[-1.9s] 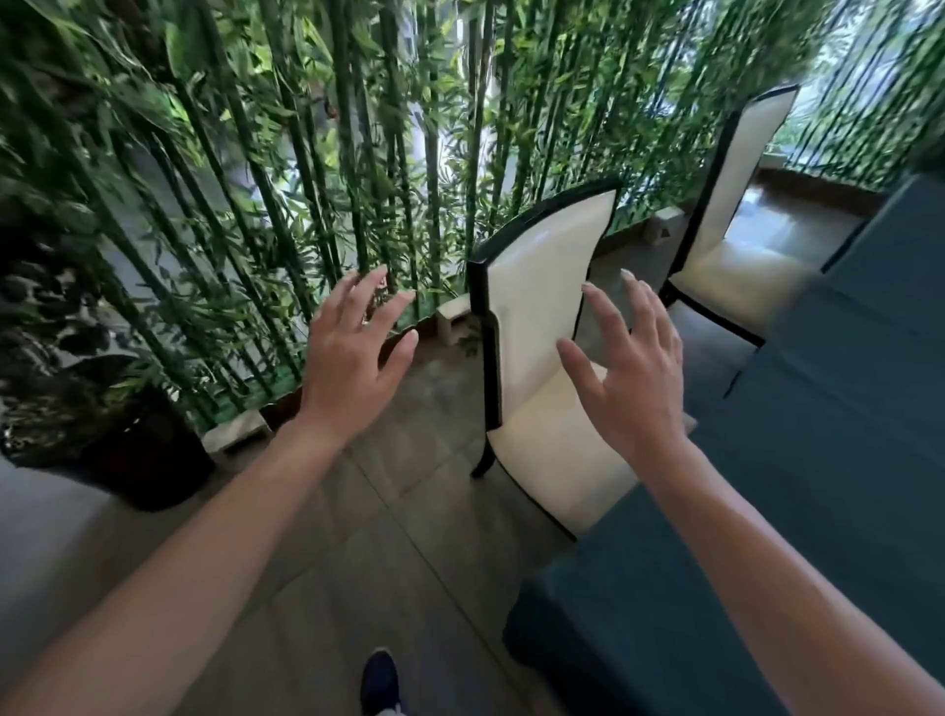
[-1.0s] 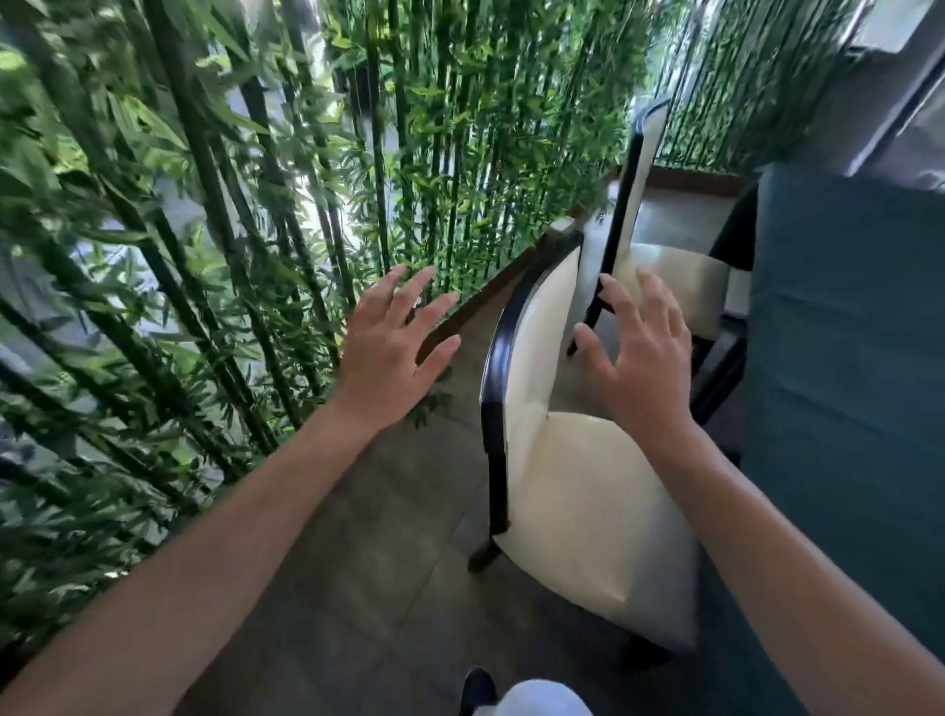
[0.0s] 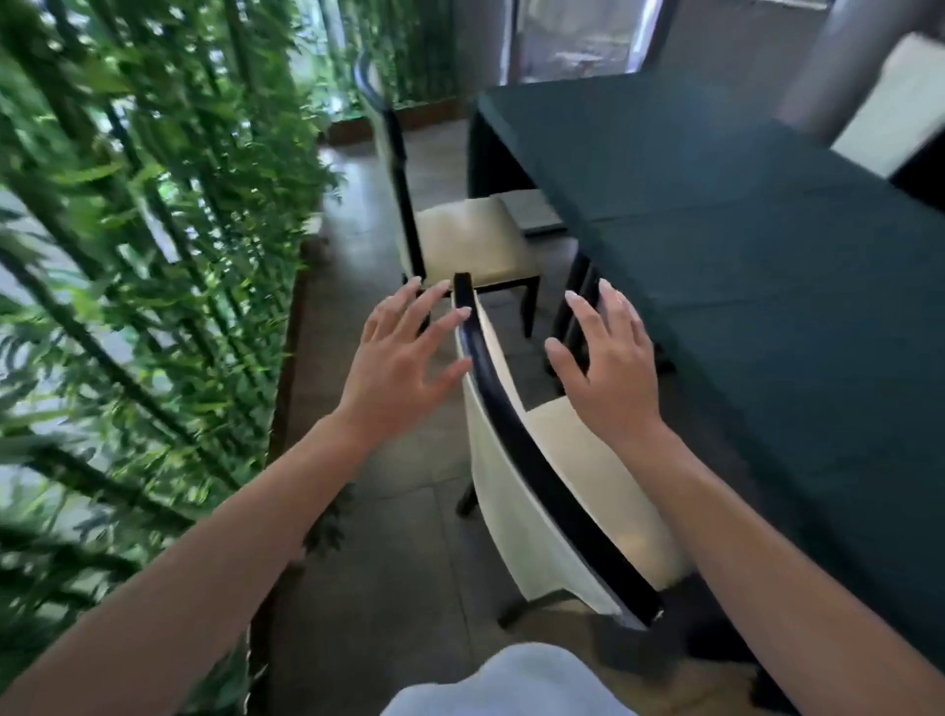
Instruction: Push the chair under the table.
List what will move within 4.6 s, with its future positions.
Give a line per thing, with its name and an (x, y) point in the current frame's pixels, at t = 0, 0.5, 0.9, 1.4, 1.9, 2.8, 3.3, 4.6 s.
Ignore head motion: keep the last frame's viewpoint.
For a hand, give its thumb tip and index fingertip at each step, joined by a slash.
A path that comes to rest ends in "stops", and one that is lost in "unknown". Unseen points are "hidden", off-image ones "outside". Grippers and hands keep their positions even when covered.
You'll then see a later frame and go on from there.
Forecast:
cream chair with black frame: (543, 495) (543, 495) (543, 495) (543, 495) (532, 489) (541, 489) (548, 484) (582, 475)
left hand: (466, 356)/(461, 312) (495, 348)/(511, 309) (500, 366)/(526, 343) (483, 378)/(503, 352) (486, 380)/(504, 357) (510, 382)/(523, 364) (516, 373)/(529, 356) (572, 358)/(591, 333)
right hand: (557, 336)/(576, 296) (585, 344)/(613, 307) (557, 436)/(608, 416) (528, 460)/(580, 460) (528, 453)/(575, 468) (556, 455)/(593, 482) (563, 445)/(597, 468) (617, 424)/(669, 445)

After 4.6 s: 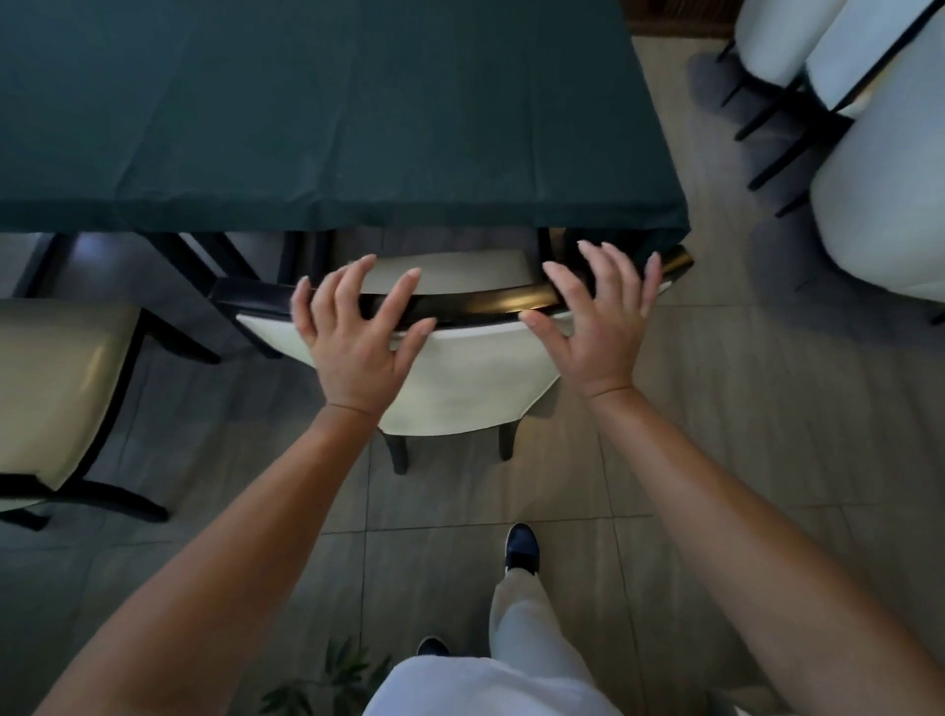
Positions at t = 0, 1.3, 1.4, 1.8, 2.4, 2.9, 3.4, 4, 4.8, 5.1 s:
cream chair with black frame: (455, 362) (423, 284) (418, 276) (428, 280) (469, 250) (420, 231) (432, 196) (418, 181) (454, 251) (454, 251)
left hand: (422, 303)/(401, 265) (384, 201)/(366, 170) (368, 182)/(351, 153) (379, 202)/(361, 171) (447, 184)/(433, 153) (370, 157)/(352, 133) (387, 116)/(369, 97) (377, 110)/(359, 89) outside outside
right hand: (534, 295)/(560, 261) (498, 203)/(518, 175) (487, 191)/(508, 163) (497, 201)/(515, 173) (551, 152)/(566, 127) (470, 156)/(490, 140) (487, 112)/(506, 100) (474, 105)/(492, 92) (222, 53)/(203, 20) outside

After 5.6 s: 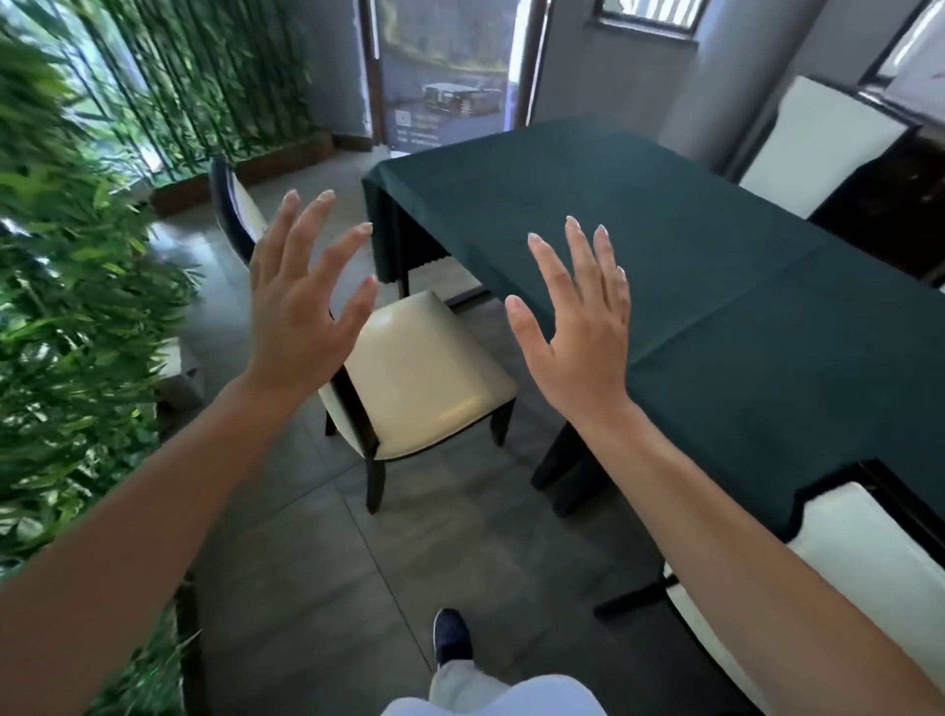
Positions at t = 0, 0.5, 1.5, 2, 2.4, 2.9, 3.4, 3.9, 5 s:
cream chair with black frame: (376, 376) (376, 376) (376, 376) (376, 376) (376, 376) (376, 376) (361, 378) (395, 364) (396, 346)
left hand: (366, 268)/(357, 225) (269, 184)/(264, 147) (269, 124)/(279, 109) (290, 153)/(305, 145) (244, 183)/(271, 178) (231, 213)/(256, 205) (239, 212)/(262, 208) (286, 199)/(298, 183) (299, 163)/(314, 161)
right hand: (516, 292)/(538, 237) (398, 188)/(412, 146) (368, 130)/(394, 104) (388, 179)/(419, 167) (310, 200)/(345, 194) (250, 255)/(293, 253) (267, 260)/(307, 263) (318, 233)/(348, 237) (326, 212)/(353, 218)

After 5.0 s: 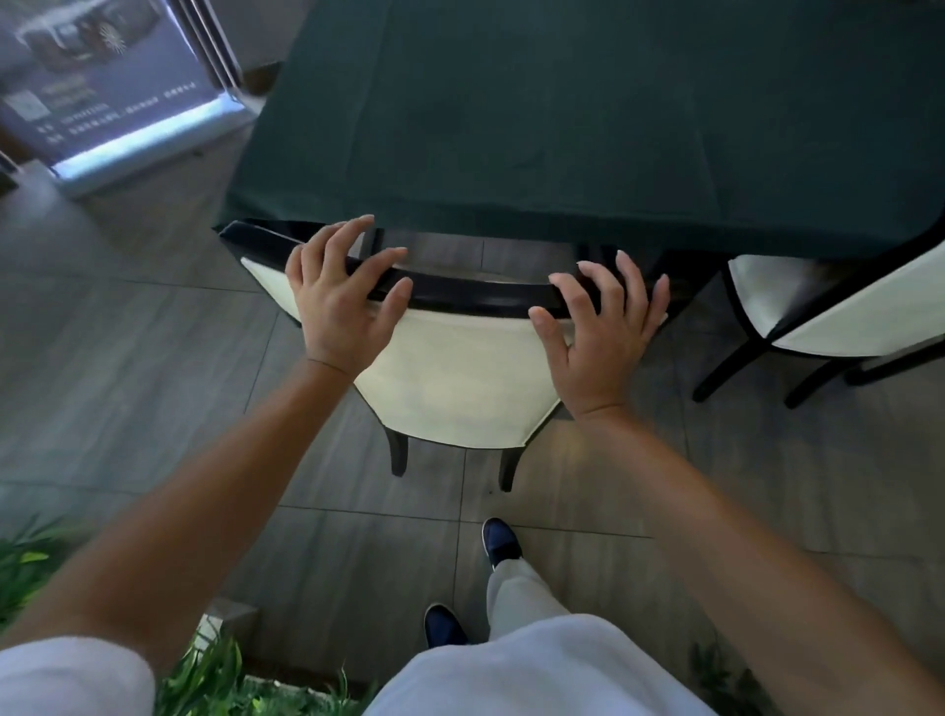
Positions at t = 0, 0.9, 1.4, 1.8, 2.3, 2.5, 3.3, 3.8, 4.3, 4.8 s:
cream chair with black frame: (461, 369) (494, 331) (493, 306) (498, 329) (472, 308) (503, 297) (515, 269) (512, 242) (514, 242) (503, 240)
left hand: (398, 266)/(389, 247) (464, 225)/(449, 205) (464, 175)/(453, 157) (473, 226)/(465, 210) (425, 191)/(415, 169) (482, 185)/(472, 162) (500, 147)/(488, 136) (490, 111)/(479, 102) stops
right hand: (544, 298)/(565, 277) (595, 245)/(614, 220) (593, 193)/(610, 172) (602, 241)/(620, 219) (549, 218)/(567, 196) (601, 199)/(619, 176) (613, 161)/(630, 139) (601, 125)/(617, 105) (604, 126)/(620, 110) (609, 129)/(617, 101)

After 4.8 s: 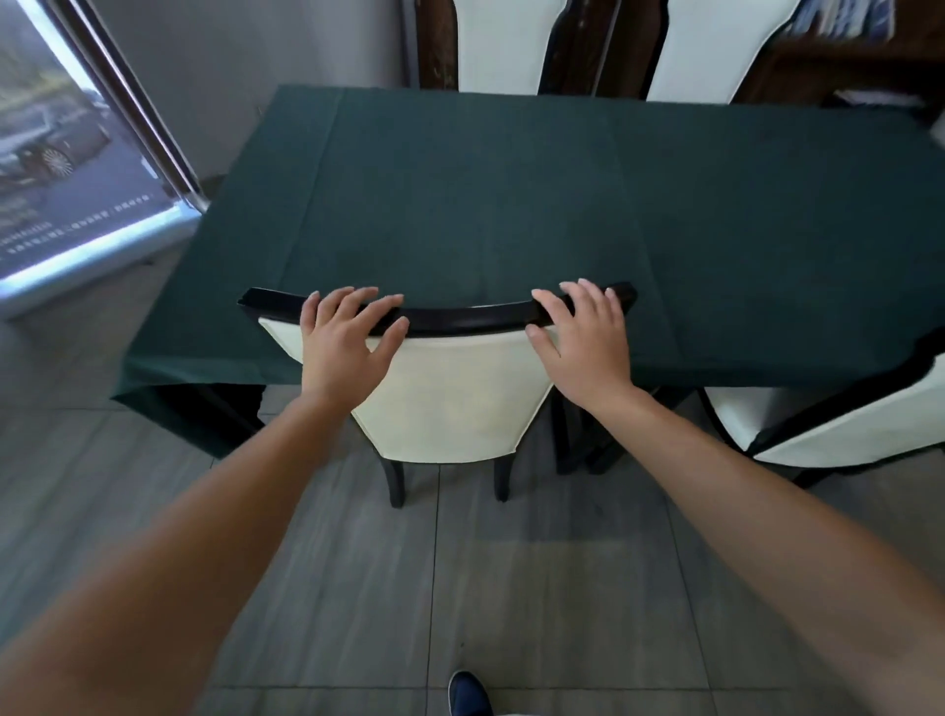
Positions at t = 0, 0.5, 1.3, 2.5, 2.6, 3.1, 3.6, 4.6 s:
cream chair with black frame: (447, 391) (424, 402) stops
left hand: (400, 318)/(394, 302) (114, 252)/(113, 215) outside outside outside outside outside outside
right hand: (536, 323)/(544, 288) (333, 271)/(336, 213) outside outside outside outside outside outside

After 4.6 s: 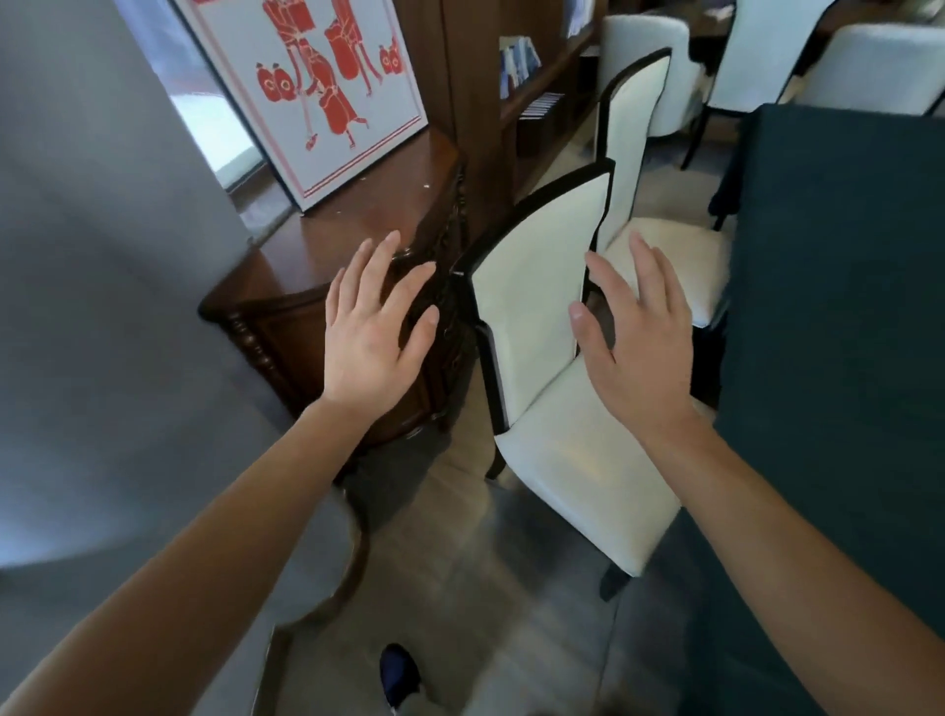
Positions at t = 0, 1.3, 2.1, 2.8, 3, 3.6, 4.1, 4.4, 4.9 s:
cream chair with black frame: (554, 376) (554, 376) (554, 376) (554, 376) (554, 376) (554, 376) (554, 376) (566, 370) (590, 365)
left hand: (428, 303)/(425, 267) (574, 152)/(593, 140) (609, 184)/(637, 181) (573, 177)/(603, 185) (554, 189)/(582, 195) (561, 202)/(584, 206) (554, 188)/(568, 193) (558, 190)/(579, 192) (604, 186)/(624, 189)
right hand: (584, 298)/(599, 257) (616, 187)/(657, 182) (599, 227)/(647, 242) (531, 206)/(563, 224) (513, 212)/(543, 235) (511, 228)/(534, 250) (528, 211)/(543, 221) (525, 210)/(537, 221) (564, 205)/(571, 213)

